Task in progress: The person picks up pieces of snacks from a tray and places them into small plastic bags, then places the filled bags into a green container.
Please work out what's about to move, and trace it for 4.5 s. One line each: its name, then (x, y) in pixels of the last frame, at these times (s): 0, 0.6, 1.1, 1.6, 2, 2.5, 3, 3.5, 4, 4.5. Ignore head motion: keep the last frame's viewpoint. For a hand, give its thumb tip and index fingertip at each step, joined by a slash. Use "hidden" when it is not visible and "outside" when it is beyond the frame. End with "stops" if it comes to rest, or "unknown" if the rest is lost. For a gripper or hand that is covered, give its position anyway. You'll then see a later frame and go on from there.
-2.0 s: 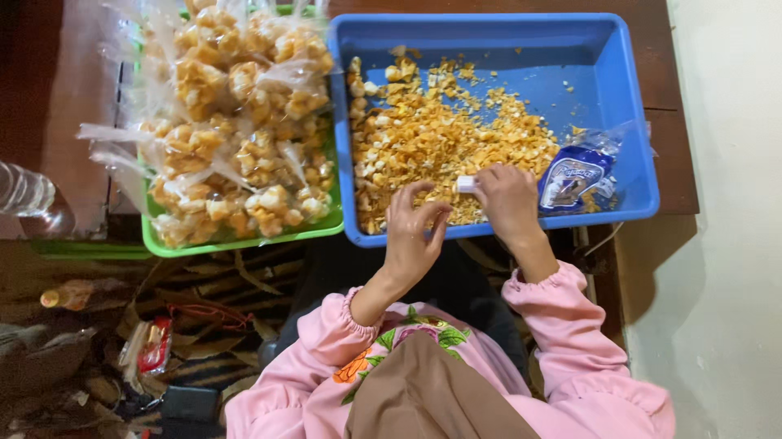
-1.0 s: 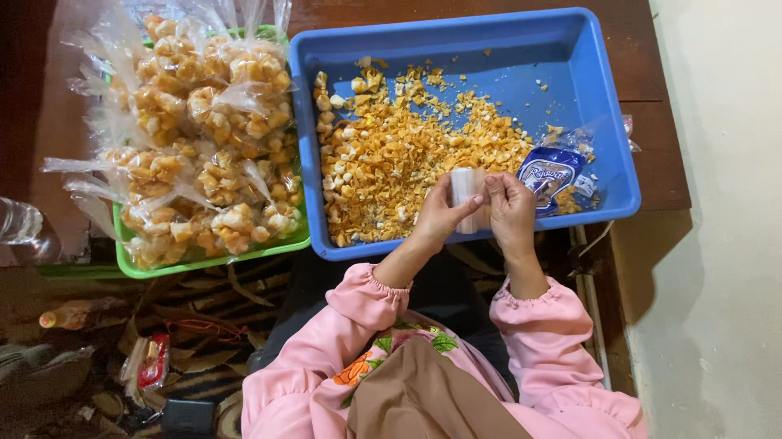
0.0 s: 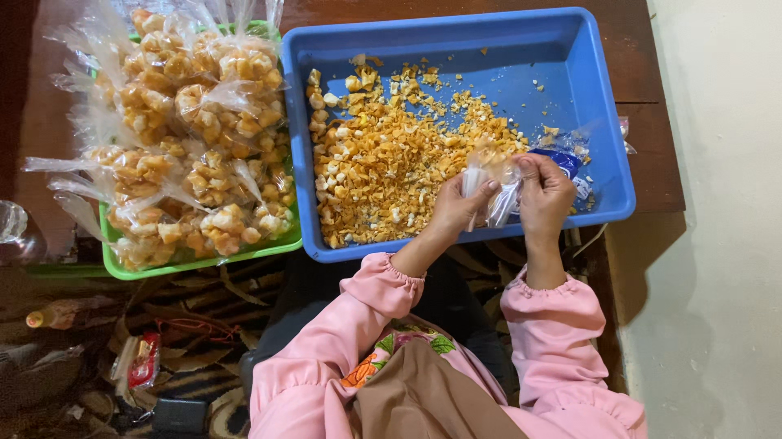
small clear plastic snack bag: (503, 189) (505, 188) (558, 188) (483, 244) (470, 241) (452, 249) (443, 266) (423, 256) (409, 237) (404, 249)
left hand: (501, 184)/(488, 189) (502, 187)/(488, 187) (509, 192)/(477, 145) (455, 176)/(465, 181) (451, 189)/(458, 215) (441, 194)/(442, 230) (445, 256)/(448, 232) (402, 216)/(403, 216) (365, 199)/(370, 197) (392, 209)/(390, 227)
right hand: (521, 153)/(512, 159) (515, 153)/(516, 160) (621, 155)/(608, 172) (513, 198)/(513, 206) (492, 197)/(489, 196) (444, 214)/(462, 236) (433, 193)/(449, 227) (413, 232)/(415, 208) (409, 224)/(414, 229) (410, 203)/(409, 207)

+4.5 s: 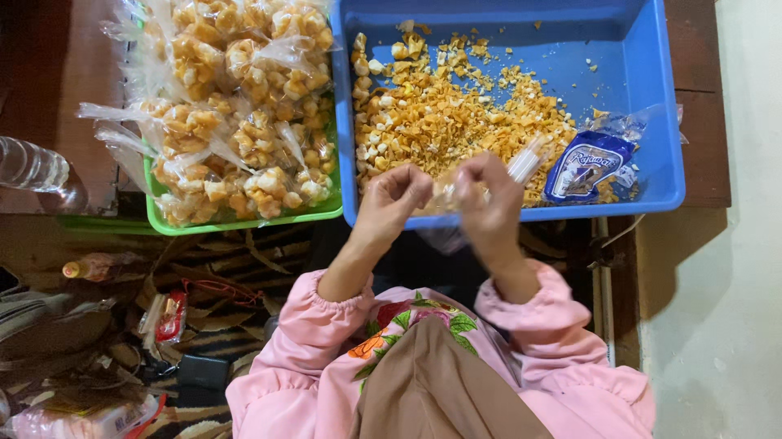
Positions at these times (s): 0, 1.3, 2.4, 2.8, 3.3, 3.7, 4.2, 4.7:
small clear plastic snack bag: (446, 217) (444, 243) (402, 204) (445, 203) (436, 232) (431, 227) (435, 230) (411, 222)
left hand: (435, 176)/(432, 195) (423, 213)/(428, 217) (338, 177)/(340, 180) (370, 195)/(346, 163) (429, 187)/(436, 195) (379, 166)/(402, 215) (434, 225)/(431, 216) (401, 201)/(395, 218)
right hand: (458, 169)/(455, 174) (433, 187)/(451, 209) (447, 214)/(448, 209) (460, 179)/(464, 177) (449, 199)/(440, 209) (419, 175)/(436, 210) (439, 158)/(457, 205) (415, 210)/(420, 210)

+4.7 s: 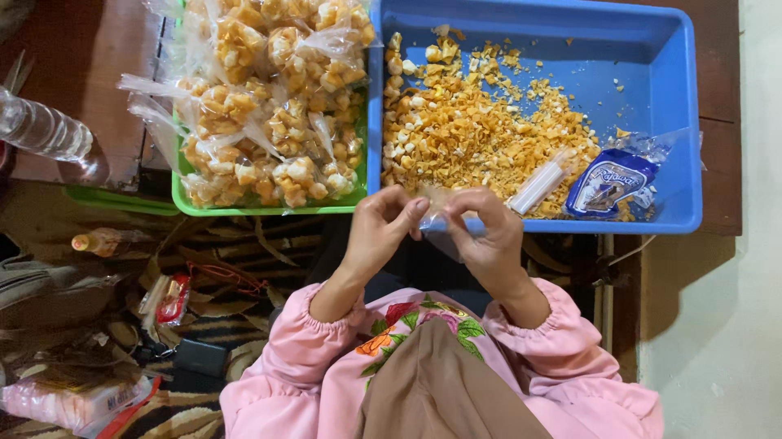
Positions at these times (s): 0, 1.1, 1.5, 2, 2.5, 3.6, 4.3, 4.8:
small clear plastic snack bag: (437, 222) (389, 134) (420, 151) (428, 165) (423, 157) (423, 162) (421, 155) (431, 177)
puffed snack piece: (434, 54) (440, 33) (404, 88) (412, 118) hidden hidden hidden hidden
puffed snack piece: hidden hidden hidden hidden (397, 58) (418, 138) hidden hidden
puffed snack piece: hidden hidden hidden hidden hidden hidden (408, 68) (429, 155)
left hand: (429, 200)/(420, 217) (366, 128)/(379, 109) (418, 138)/(426, 108) (418, 161)/(418, 124) (410, 166)/(414, 124) (415, 161)/(421, 121) (409, 178)/(415, 132) (428, 174)/(422, 128)
right hand: (443, 211)/(449, 211) (441, 50)/(438, 34) (416, 131)/(404, 102) (425, 142)/(412, 122) (416, 68)/(400, 58) (426, 152)/(420, 134) (408, 70)/(406, 60) (432, 167)/(427, 148)

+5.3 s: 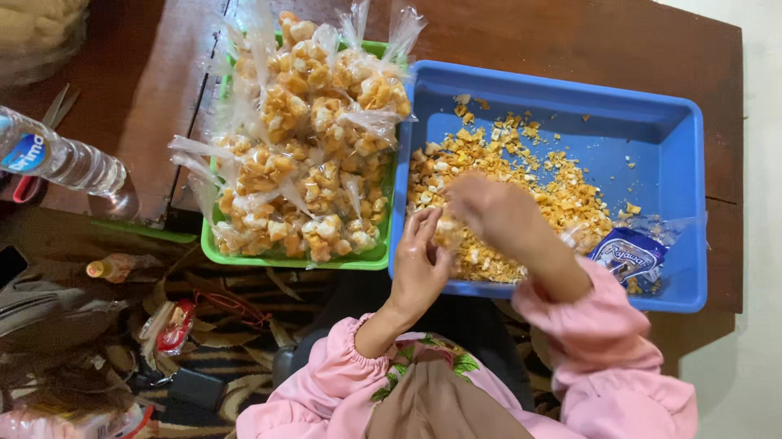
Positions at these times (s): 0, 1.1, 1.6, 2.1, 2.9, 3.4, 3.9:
small clear plastic snack bag: (447, 239) (441, 248) (447, 257) (442, 242) (444, 225) (491, 153) (514, 177)
puffed snack piece: hidden hidden hidden (432, 160) (446, 193) hidden hidden
left hand: (438, 251)/(441, 208) (438, 255)/(438, 215) (446, 260)/(445, 217) (430, 254)/(439, 221) (439, 211)/(447, 178) (485, 132)/(496, 103) (536, 130)/(552, 123)
right hand: (448, 199)/(452, 207) (439, 238)/(443, 206) (443, 249)/(445, 230) (434, 164)/(433, 162) (447, 204)/(450, 180) (503, 149)/(506, 144) (523, 166)/(529, 142)

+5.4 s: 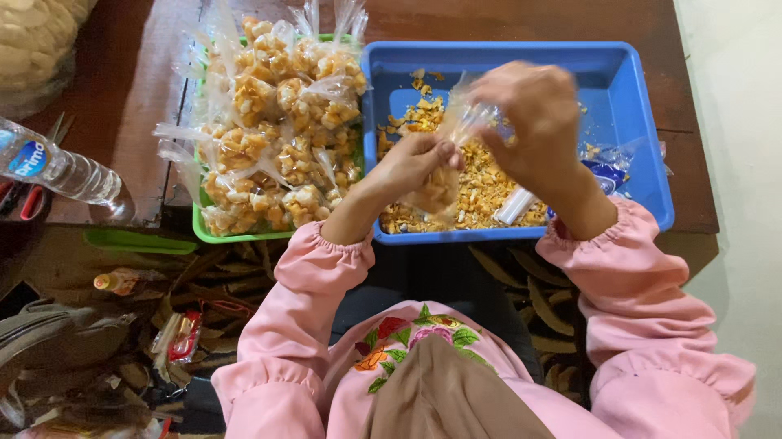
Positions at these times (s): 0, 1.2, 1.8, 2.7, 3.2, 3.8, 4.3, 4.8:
small clear plastic snack bag: (444, 165) (460, 170) (443, 203) (459, 198) (437, 235) (440, 257) (452, 232) (444, 239)
left hand: (454, 142)/(458, 167) (440, 194)/(437, 156) (427, 187)/(429, 179) (464, 177)/(475, 198) (444, 238)/(434, 237) (440, 265)/(437, 260) (444, 230)/(453, 223) (451, 239)/(451, 236)
right hand: (471, 128)/(469, 98) (440, 208)/(458, 171) (439, 173)/(449, 175) (478, 111)/(482, 134) (462, 242)/(467, 240) (442, 250)/(459, 272) (451, 240)/(451, 232) (453, 238)/(453, 233)

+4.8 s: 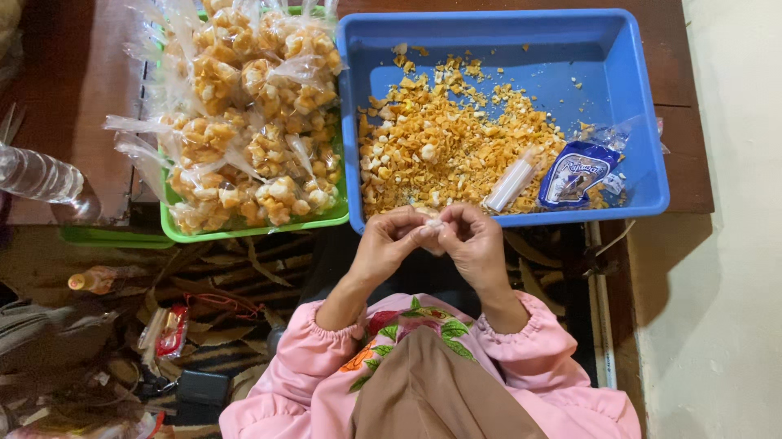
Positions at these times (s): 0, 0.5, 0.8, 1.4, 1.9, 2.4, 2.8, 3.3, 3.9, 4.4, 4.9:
small clear plastic snack bag: (428, 228) (419, 215) (418, 235) (450, 264) (430, 258) (417, 267) (333, 230) (316, 144) stops
small clear plastic snack bag: hidden hidden hidden hidden hidden hidden hidden hidden hidden (494, 191) (469, 211)
left hand: (436, 227)/(436, 224) (426, 220)/(423, 217) (423, 227)/(428, 221) (461, 268)/(457, 271) (435, 254)/(429, 258) (428, 267)/(419, 270) (326, 218)/(344, 217) (299, 204)/(291, 179) (438, 209)/(449, 212) (522, 216)/(500, 144) (437, 203)/(430, 193)
right hand: (439, 225)/(439, 220) (431, 224)/(433, 223) (430, 235)/(439, 255) (476, 250)/(473, 270) (440, 259)/(454, 260) (443, 252)/(447, 266) (346, 245)/(335, 198) (309, 169)/(319, 121) (537, 164)/(537, 132) (503, 186)/(501, 185) (528, 199)/(529, 193)

